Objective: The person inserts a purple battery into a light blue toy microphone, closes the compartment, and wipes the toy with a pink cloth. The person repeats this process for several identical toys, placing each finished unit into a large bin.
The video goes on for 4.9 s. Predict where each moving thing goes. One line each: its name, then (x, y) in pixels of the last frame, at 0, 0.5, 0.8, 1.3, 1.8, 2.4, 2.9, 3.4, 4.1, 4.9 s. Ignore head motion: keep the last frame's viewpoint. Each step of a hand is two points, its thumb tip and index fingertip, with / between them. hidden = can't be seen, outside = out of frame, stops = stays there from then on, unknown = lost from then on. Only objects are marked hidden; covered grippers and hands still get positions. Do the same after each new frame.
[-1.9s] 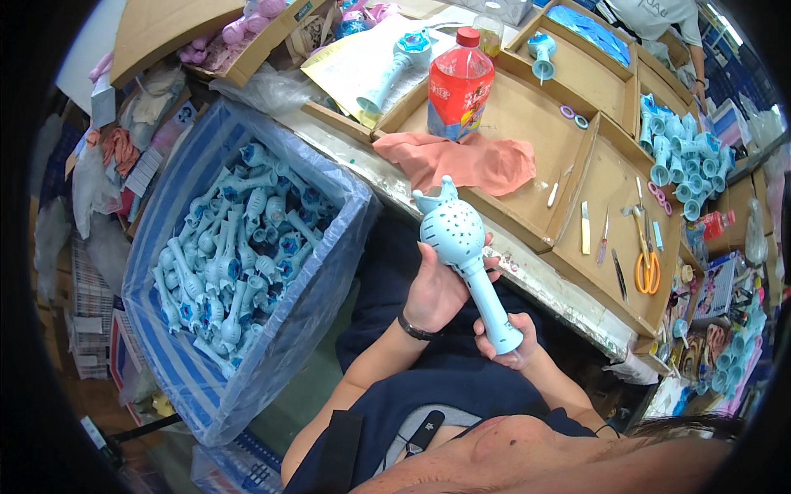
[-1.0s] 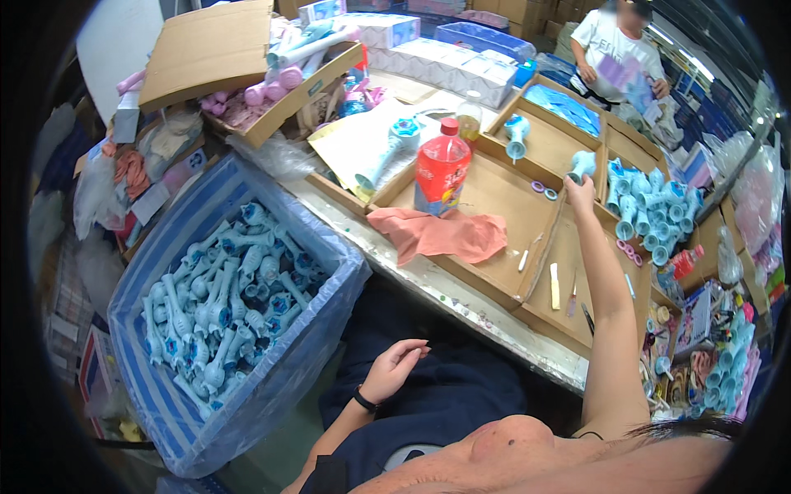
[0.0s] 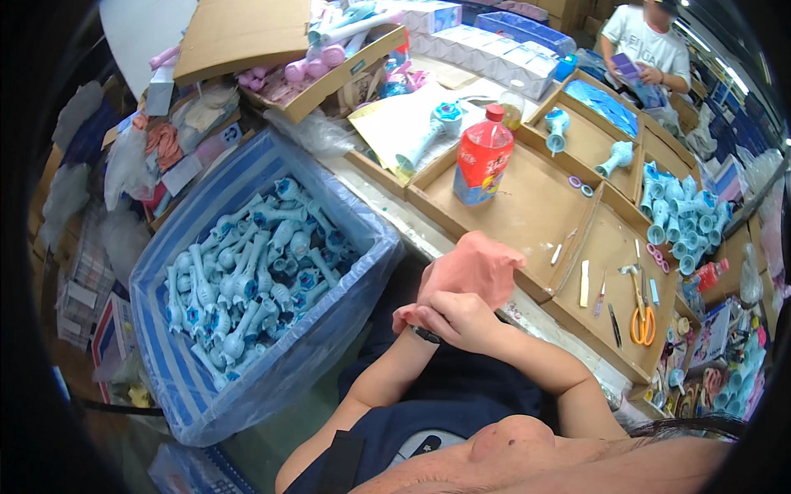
pink cloth: (470, 272) (369, 304) (378, 304) (371, 304) (351, 299) (198, 348) (202, 337) (224, 331) (330, 300) (342, 316)
plastic bottle with red label: (483, 158) (483, 155) (463, 196) (430, 179) (474, 157) (464, 155) stops
light blue toy wand: hidden hidden hidden hidden hidden hidden (261, 274) (272, 288) (368, 289) (396, 313)
left hand: (498, 269)/(513, 263) (344, 271)/(358, 252) (397, 281)/(396, 266) (368, 273)/(379, 261) (341, 263)/(354, 257) (205, 310)/(210, 306) (194, 319)/(213, 310) (208, 297)/(236, 279) (322, 259)/(348, 255) (334, 270)/(374, 254)
right hand: (416, 317)/(421, 313) (461, 154)/(505, 124) (458, 228)/(432, 211) (425, 216)/(389, 219) (459, 158)/(498, 129) (302, 263)/(286, 261) (275, 262)/(269, 257) (314, 335)/(310, 311) (391, 346)/(403, 327) (414, 364)/(423, 342)

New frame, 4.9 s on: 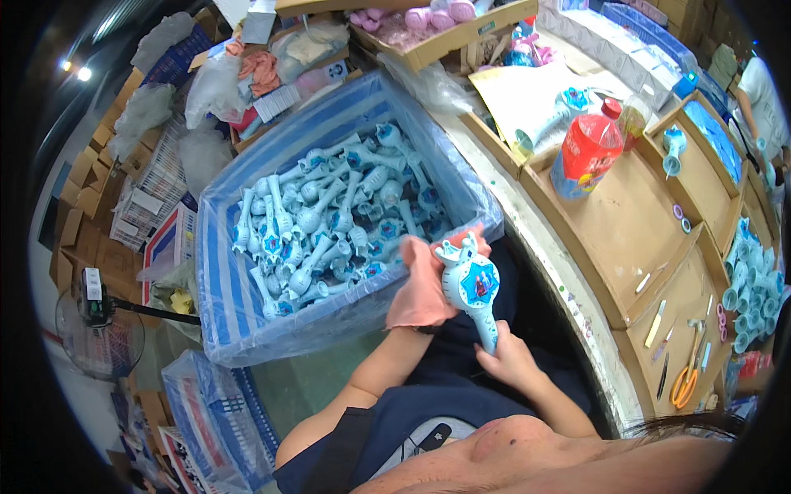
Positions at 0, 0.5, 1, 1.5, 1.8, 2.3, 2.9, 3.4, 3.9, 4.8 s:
pink cloth: (423, 284) (446, 288) (460, 292) (447, 306) (475, 313) (456, 316) (445, 298) (441, 289) (459, 300) (488, 339)
light blue toy wand: (476, 294) (490, 328) (496, 332) (499, 319) (508, 344) (497, 326) (487, 337) (489, 326) (482, 279) (532, 304)
left hand: (427, 234)/(473, 228) (492, 296)/(501, 293) (499, 280)/(490, 279) (509, 293)/(517, 275) (522, 306)/(546, 301) (480, 274)/(512, 306) (468, 268)/(478, 291) (468, 245)/(490, 275) (460, 261)/(500, 278) (541, 333)/(538, 317)
right hand: (474, 348)/(489, 329) (507, 383)/(522, 370) (512, 387)/(528, 374) (502, 347)/(509, 330) (487, 322)/(496, 308) (509, 326)/(520, 317) (483, 377)/(488, 358) (479, 373)/(487, 353) (475, 344)/(494, 325) (530, 296)/(558, 263)

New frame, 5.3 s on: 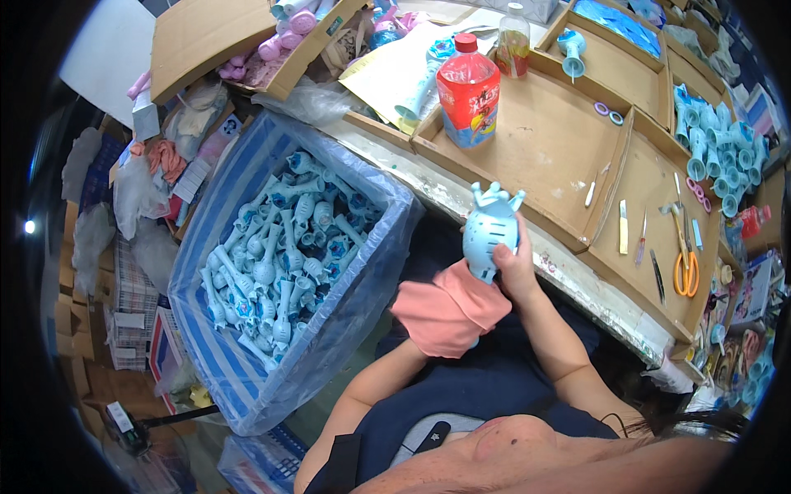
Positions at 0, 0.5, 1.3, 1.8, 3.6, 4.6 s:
pink cloth: (449, 311) (450, 324) (464, 324) (467, 317) (495, 315) (497, 315)
light blue toy wand: (484, 257) (484, 264) (497, 289) (510, 295) (532, 286) (532, 284)
small knife with cream handle: (623, 228) (623, 228) (623, 228) (623, 228) (599, 248) (587, 253)
left hand: (497, 291)/(484, 277) (492, 293)/(482, 277) (509, 303)/(501, 271) (510, 305)/(502, 268) (527, 300)/(516, 265) (528, 304)/(518, 264)
right hand: (490, 240)/(491, 203) (509, 249)/(485, 222) (541, 238)/(538, 238) (558, 252)/(554, 231) (596, 247)/(599, 246) (601, 245)/(589, 248)

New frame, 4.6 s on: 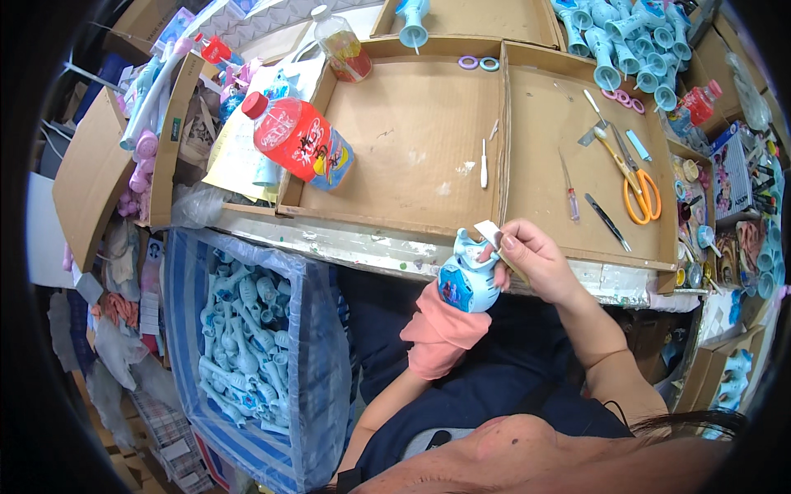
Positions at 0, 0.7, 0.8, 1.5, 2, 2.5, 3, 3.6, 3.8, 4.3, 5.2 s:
pink cloth: (442, 333) (411, 342) (410, 342) (429, 316) (432, 314) (428, 312) (382, 320) (389, 323) (377, 331) (289, 340) (254, 404)
light blue toy wand: (466, 287) (444, 308) (444, 308) (457, 275) (460, 268) (458, 268) (371, 280) (367, 288) (360, 293) (441, 49) (483, 4)
small knife with cream handle: (501, 245) (559, 187) (554, 189) (495, 253) (495, 237) (526, 202) (540, 209) stops
left hand: (472, 306)/(441, 275) (450, 315)/(421, 274) (449, 316)/(421, 277) (468, 277)/(455, 272) (470, 269)/(452, 272) (466, 278)/(450, 268) (408, 290)/(389, 245) (386, 275)/(355, 249) (358, 294)/(349, 263) (255, 334)/(267, 303) (238, 391)/(232, 386)
right hand: (511, 234)/(499, 240) (562, 189)/(556, 192) (554, 190)/(554, 191) (498, 255)/(500, 249) (496, 236)/(501, 233) (526, 205)/(528, 203) (426, 353)/(428, 329) (412, 360)/(416, 341) (412, 360)/(416, 338) (506, 112)/(490, 131) (330, 317)/(326, 305)

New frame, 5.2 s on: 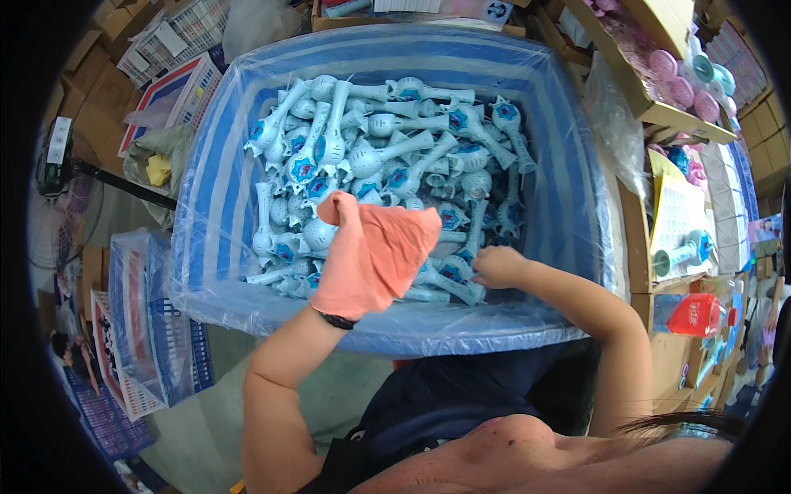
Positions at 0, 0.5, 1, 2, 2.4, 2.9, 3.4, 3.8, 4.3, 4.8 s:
pink cloth: (373, 253) (355, 240) (512, 335) (546, 401) (571, 378) (570, 399) (557, 366) (571, 431) (569, 436) (561, 412)
light blue toy wand: (462, 262) (446, 258) (528, 356) (562, 379) (548, 403) (543, 421) (544, 407) (567, 410) (569, 411) (569, 382)
left hand: (374, 206)/(399, 210) (388, 212)/(378, 219) (545, 344)/(547, 309) (584, 351)/(584, 395) (606, 363)/(599, 375) (595, 400)/(588, 401) (574, 333)/(576, 357) (608, 432)/(613, 411) (607, 405)/(611, 404) (579, 381)/(588, 394)
right hand: (476, 285)/(482, 273) (466, 280)/(467, 284) (486, 407)/(498, 390) (505, 413)/(506, 398) (504, 436)/(520, 423) (507, 449)/(522, 442) (509, 443)/(523, 435) (523, 420)/(539, 411) (538, 418)/(515, 427) (519, 423)/(506, 416)

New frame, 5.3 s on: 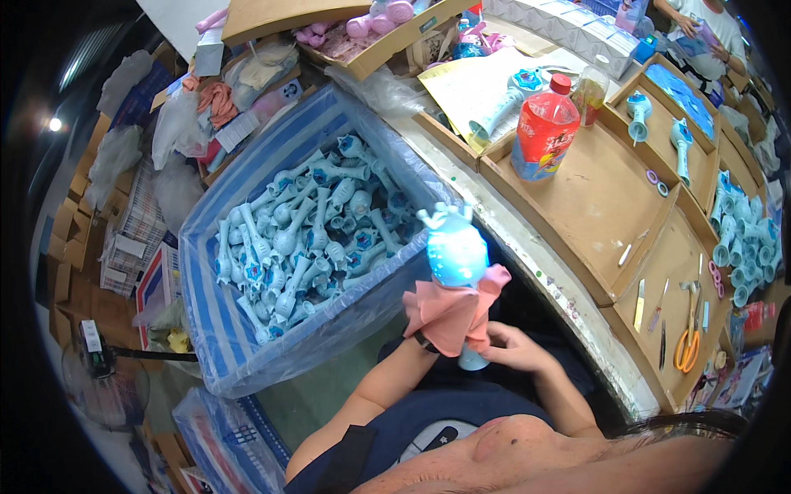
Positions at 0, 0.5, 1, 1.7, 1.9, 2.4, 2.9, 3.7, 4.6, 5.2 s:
pink cloth: (450, 311) (463, 341) (473, 338) (476, 353) (470, 356) (472, 347) (471, 329) (460, 305) (442, 306) (440, 300)
light blue toy wand: (460, 272) (518, 268) (521, 270) (532, 279) (525, 276) (533, 277) (527, 268) (519, 303) (488, 324) (500, 336)
left hand: (467, 278)/(490, 279) (529, 330)/(526, 323) (519, 324)/(504, 316) (524, 346)/(519, 337) (505, 323)/(515, 323) (511, 311)/(515, 326) (515, 328)/(507, 337) (502, 307)/(488, 291) (496, 312)/(490, 290) (492, 289)/(490, 278)
right hand: (483, 342)/(472, 328) (509, 266)/(536, 223) (517, 260)/(538, 230) (553, 254)/(543, 227) (559, 279)/(520, 239) (539, 297)/(528, 253) (528, 287)/(520, 266) (496, 332)/(504, 298) (480, 348)/(488, 315) (520, 349)/(490, 362)

